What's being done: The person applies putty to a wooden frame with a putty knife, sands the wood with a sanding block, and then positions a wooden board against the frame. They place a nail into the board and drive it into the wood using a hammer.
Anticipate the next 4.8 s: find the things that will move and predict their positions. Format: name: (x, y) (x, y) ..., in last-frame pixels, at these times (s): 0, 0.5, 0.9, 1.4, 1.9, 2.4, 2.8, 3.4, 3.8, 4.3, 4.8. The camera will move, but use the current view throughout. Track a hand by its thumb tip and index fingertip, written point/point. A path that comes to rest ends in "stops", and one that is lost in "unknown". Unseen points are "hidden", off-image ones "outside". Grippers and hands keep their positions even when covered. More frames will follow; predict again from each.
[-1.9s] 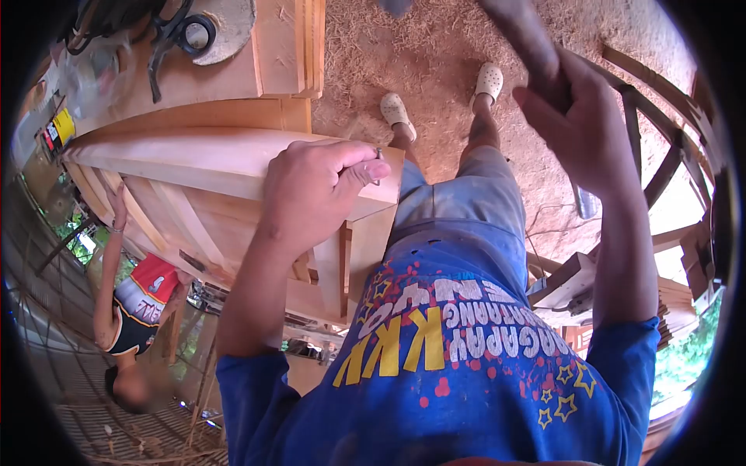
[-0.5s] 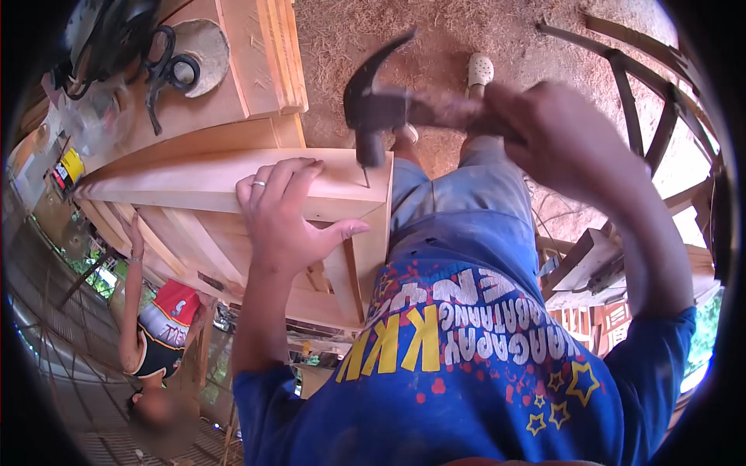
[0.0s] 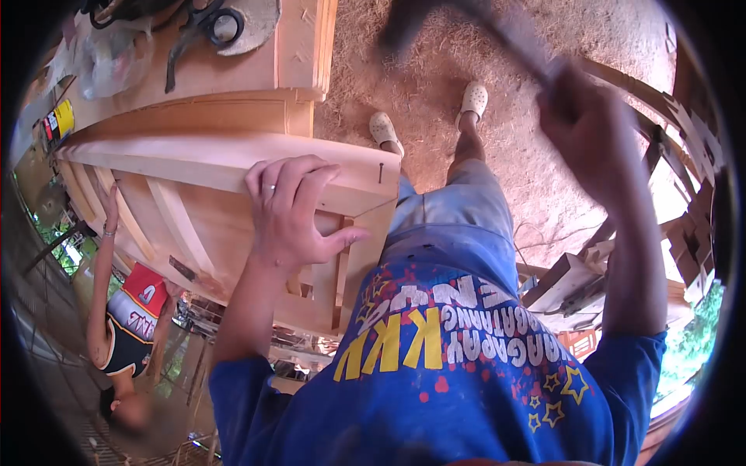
claw hammer: (513, 41) outside (459, 157) (302, 251) (335, 254) (378, 56) outside (384, 49) (458, 20) (365, 126) (375, 97)
left hand: (365, 235)/(327, 170) (354, 240)/(270, 199) (330, 233)/(251, 181) (294, 208)/(230, 157) (305, 216)/(241, 170) (312, 211)/(252, 159) (317, 213)/(256, 161) (316, 212)/(253, 160) (320, 213)/(257, 162) stops
right hand: (543, 108)/(557, 102) (509, 30)/(529, 36) (451, 148)/(449, 160) (297, 249)/(306, 252) (330, 246)/(336, 251) (375, 106)/(396, 89) outside (397, 89)/(415, 80) (433, 43)/(445, 45) (397, 159)/(407, 149) (404, 137)/(414, 121)

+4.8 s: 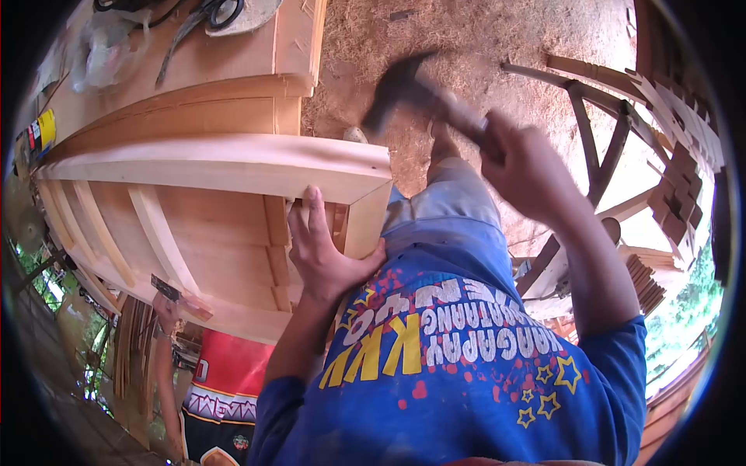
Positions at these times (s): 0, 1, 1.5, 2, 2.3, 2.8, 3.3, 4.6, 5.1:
claw hammer: (457, 116) (462, 125) (482, 132) (483, 130) (485, 139) (487, 116) (471, 119) (517, 68) (505, 55)
steel nail: hidden hidden hidden hidden hidden (385, 139) (393, 142) (395, 152) (395, 152)
left hand: (377, 240)/(310, 188) (377, 250)/(307, 192) (159, 52)/(162, 39) (91, 55)/(84, 66) (69, 54)/(64, 68) (389, 131)/(381, 127) (398, 133)/(389, 134) (392, 124)/(380, 119) (368, 256)/(338, 230)
right hand: (492, 160)/(497, 144) (486, 162)/(491, 144) (503, 164)/(511, 151) (508, 161)/(512, 146) (508, 166)/(510, 156) (503, 147)/(506, 138) (489, 148)/(493, 142) (497, 60)/(499, 62) (488, 71)/(486, 65)

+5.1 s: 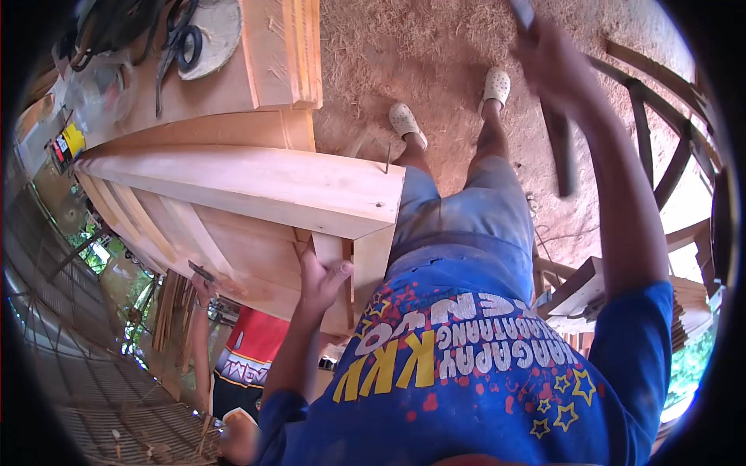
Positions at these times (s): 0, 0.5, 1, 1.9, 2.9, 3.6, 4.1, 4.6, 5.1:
claw hammer: (534, 41) (461, 123) (483, 82) (543, 43) (536, 63) (464, 168) (554, 201) (536, 244) (526, 224)
left hand: (356, 271)/(336, 236) (363, 267)/(338, 220) (365, 271)/(342, 231) (363, 271)/(342, 226) (365, 272)/(345, 229) (366, 270)/(347, 237) (398, 286)/(379, 246) (52, 177)/(57, 159) (71, 118)/(76, 111)
right hand: (511, 61)/(509, 53) (522, 85)/(518, 74) (533, 113)/(519, 94) (528, 64)/(543, 61) (517, 125)/(524, 108) (503, 209)/(502, 183) (563, 240)/(568, 220) (539, 276)/(554, 263) (533, 258)/(547, 240)

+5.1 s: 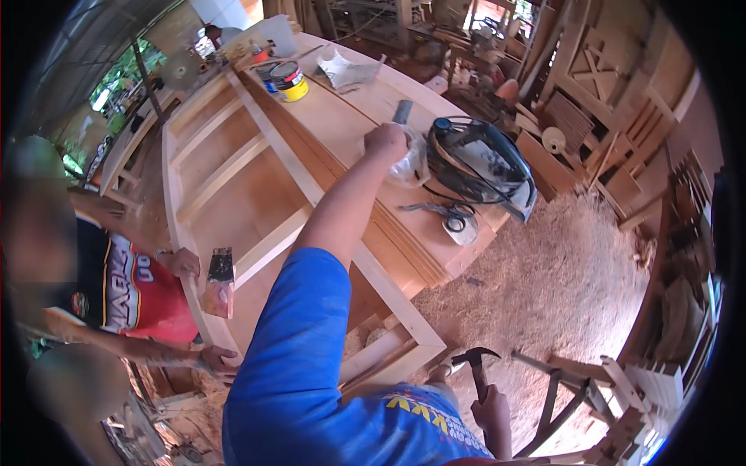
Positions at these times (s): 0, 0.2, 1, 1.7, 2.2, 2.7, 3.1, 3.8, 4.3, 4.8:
claw hammer: (480, 383) (482, 378) (478, 392) (476, 398) (477, 403) (477, 415) (477, 395) (459, 391) (446, 388) (428, 430)
small bunch of nails: hidden hidden hidden (374, 117) (350, 145) (332, 167) (319, 183) (270, 425) (256, 424) (240, 421)
left hand: (399, 142)/(394, 140) (399, 146)/(394, 140) (395, 144)/(395, 142) (375, 120)/(378, 122) (342, 141)/(343, 135) (360, 132)/(357, 136) (314, 190)/(313, 184) (266, 425)/(274, 425) (267, 411)/(271, 409) (239, 416)/(241, 425)
right hand: (478, 403)/(487, 396) (481, 398)/(490, 392) (474, 411)/(483, 405) (472, 416)/(482, 410) (472, 422)/(482, 416) (470, 434)/(481, 432) (474, 411)/(486, 407) (483, 380)/(492, 374) (445, 406)/(452, 401) (421, 441)/(426, 440)

